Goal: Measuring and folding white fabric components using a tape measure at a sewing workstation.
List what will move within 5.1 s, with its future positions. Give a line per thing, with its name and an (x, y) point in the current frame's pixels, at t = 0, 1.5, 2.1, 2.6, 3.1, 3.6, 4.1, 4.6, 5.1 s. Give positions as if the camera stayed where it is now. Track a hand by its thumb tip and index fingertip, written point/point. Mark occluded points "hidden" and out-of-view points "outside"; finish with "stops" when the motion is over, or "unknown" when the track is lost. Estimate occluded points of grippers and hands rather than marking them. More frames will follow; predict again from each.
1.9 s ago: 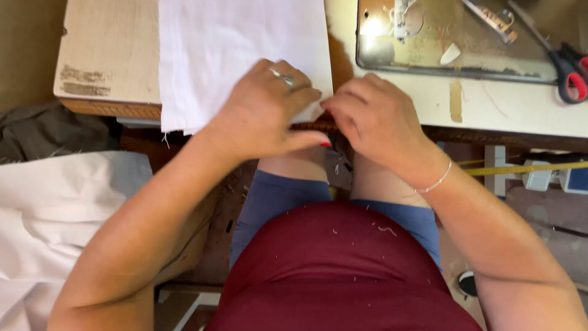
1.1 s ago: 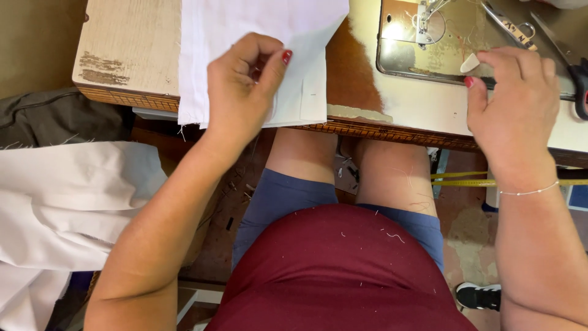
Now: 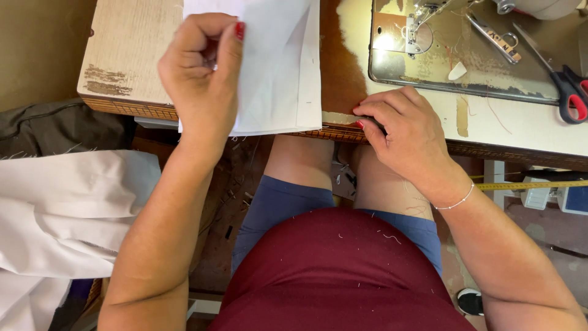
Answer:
white fabric piece: (262, 37) (251, 16) (251, 19) (245, 34) (241, 40) (242, 46) (241, 46) (243, 25) (245, 23)
left hand: (236, 26)/(238, 33) (261, 95)/(271, 76) (277, 104)/(274, 77) (261, 96)/(270, 69) (267, 91)/(272, 65) (258, 84)/(266, 65) (257, 82)/(267, 65) (255, 76)/(250, 109) (256, 92)/(262, 72)
right hand: (362, 116)/(357, 110) (298, 93)/(298, 98) (290, 98)/(284, 97) outside outside (310, 118)/(309, 117) (328, 106)/(319, 110) (278, 77)/(258, 54) (276, 68)/(265, 55)

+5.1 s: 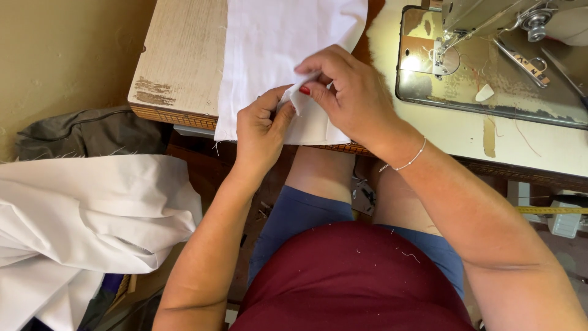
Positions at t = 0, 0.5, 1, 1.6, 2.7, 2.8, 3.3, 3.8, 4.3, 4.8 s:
white fabric piece: (285, 44) (287, 43) (286, 39) (286, 40) (279, 47) (280, 44) (287, 34) (286, 42) (289, 53) (281, 75)
left hand: (289, 106)/(296, 88) (283, 95)/(294, 85) (278, 96)/(293, 97) (273, 90)/(287, 126) (282, 97)/(289, 97) (282, 95)/(286, 104) (272, 94)/(264, 123) (319, 116)/(333, 106) (318, 124)/(338, 113) (317, 129)/(326, 130)
right hand: (310, 85)/(302, 73) (299, 105)/(304, 90) (312, 89)/(313, 89) (300, 92)/(300, 99) (359, 9)/(344, 9) (361, 10)/(347, 12) outside outside outside/(358, 5) (345, 137)/(339, 129)

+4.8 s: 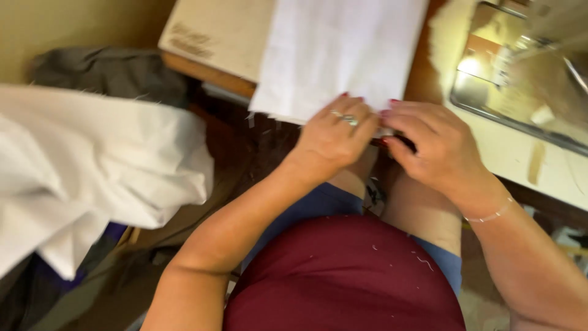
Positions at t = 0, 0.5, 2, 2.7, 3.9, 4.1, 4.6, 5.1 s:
white fabric piece: (340, 46) (346, 43) (338, 36) (339, 39) (343, 43) (343, 42) (343, 40) (352, 39)
left hand: (367, 114)/(374, 117) (282, 120)/(293, 80) (279, 80)/(277, 50) (285, 97)/(280, 64) (274, 123)/(276, 126) (285, 104)/(286, 75) (279, 83)/(285, 72) (272, 82)/(281, 66)
right hand: (389, 129)/(387, 119) (393, 116)/(383, 113) (403, 86)/(394, 63) (371, 108)/(370, 78) (414, 113)/(406, 87) (419, 101)/(413, 75) (414, 91)/(394, 90) (415, 102)/(399, 100)

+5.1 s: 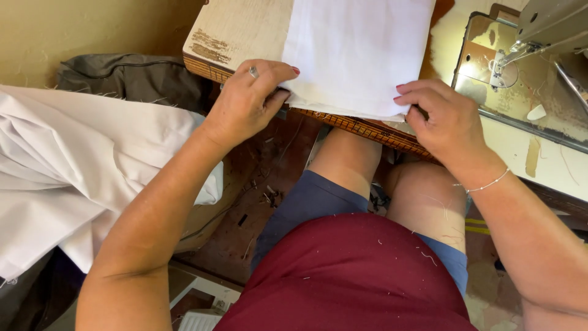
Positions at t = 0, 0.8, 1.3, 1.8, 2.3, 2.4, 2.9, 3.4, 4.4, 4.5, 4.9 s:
white fabric piece: (356, 48) (357, 50) (359, 46) (366, 28) (347, 26) (347, 26) (351, 16) (353, 17) (351, 16) (351, 10) (350, 8)
left hand: (284, 88)/(293, 72) (285, 85)/(290, 89) (380, 115)/(398, 113) (400, 116)/(399, 109) (398, 118)/(382, 114) (391, 113)/(379, 112) (394, 114)/(375, 107) (379, 107)/(373, 108) (340, 70)/(355, 64) (331, 68)/(347, 63) (331, 60)/(344, 59)
right hand: (415, 104)/(401, 102) (416, 103)/(400, 99) (413, 105)/(397, 98) (427, 40)/(428, 15) outside outside outside outside (363, 65)/(360, 54) (345, 86)/(352, 60) (354, 67)/(351, 68)

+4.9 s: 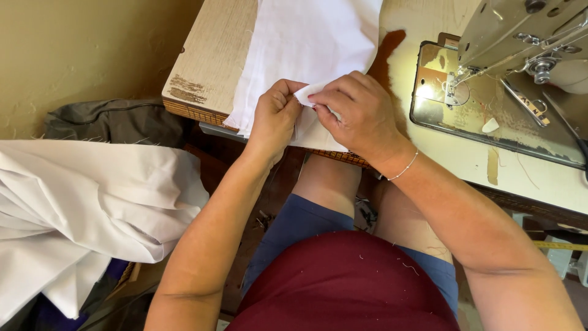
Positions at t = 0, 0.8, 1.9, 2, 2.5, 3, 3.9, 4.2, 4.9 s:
white fabric piece: (308, 51) (306, 53) (304, 58) (316, 46) (331, 59) (306, 64) (308, 85) (310, 80) (340, 56)
yellow tape measure: (560, 246) (560, 246) (560, 246) (586, 216) (547, 299) (510, 245) (470, 234) (529, 249) (416, 205)
left hand: (298, 94)/(310, 92) (290, 92)/(301, 93) (288, 104)/(290, 100) (283, 98)/(284, 96) (310, 88)/(324, 90) (318, 98)/(328, 90) (382, 253)/(365, 253) (355, 148)/(342, 128) (302, 48)/(306, 40)
right hand: (318, 99)/(315, 100) (312, 100)/(302, 98) (390, 219)/(392, 218) (443, 217)/(440, 223) (453, 254)/(456, 248) (494, 275)/(480, 262) (371, 286)/(366, 221) (413, 224)/(396, 213) (365, 134)/(351, 123)

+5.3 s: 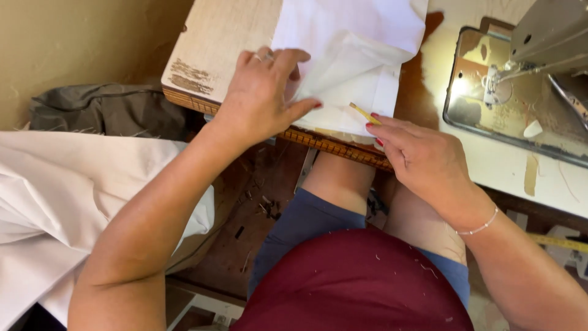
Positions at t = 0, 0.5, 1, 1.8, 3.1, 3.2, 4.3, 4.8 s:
white fabric piece: (349, 41) (346, 28) (338, 37) (344, 33) (342, 25) (343, 22) (332, 26) (332, 26)
yellow tape measure: (547, 241) (549, 248) (563, 243) (577, 245) (436, 200) (430, 201) (418, 205) (423, 198)
left hand: (321, 106)/(306, 61) (245, 28)/(250, 29) (303, 105)/(300, 88) (318, 99)/(342, 65) (277, 35)/outside (275, 36)/(267, 14) (266, 120)/(276, 112) (285, 134)/(290, 122)
right hand: (385, 136)/(371, 129) (388, 142)/(372, 135) (405, 139)/(387, 130) (390, 105)/(383, 82) (375, 71)/outside (381, 82)/(409, 27) (387, 122)/(384, 100) (419, 115)/(414, 100)

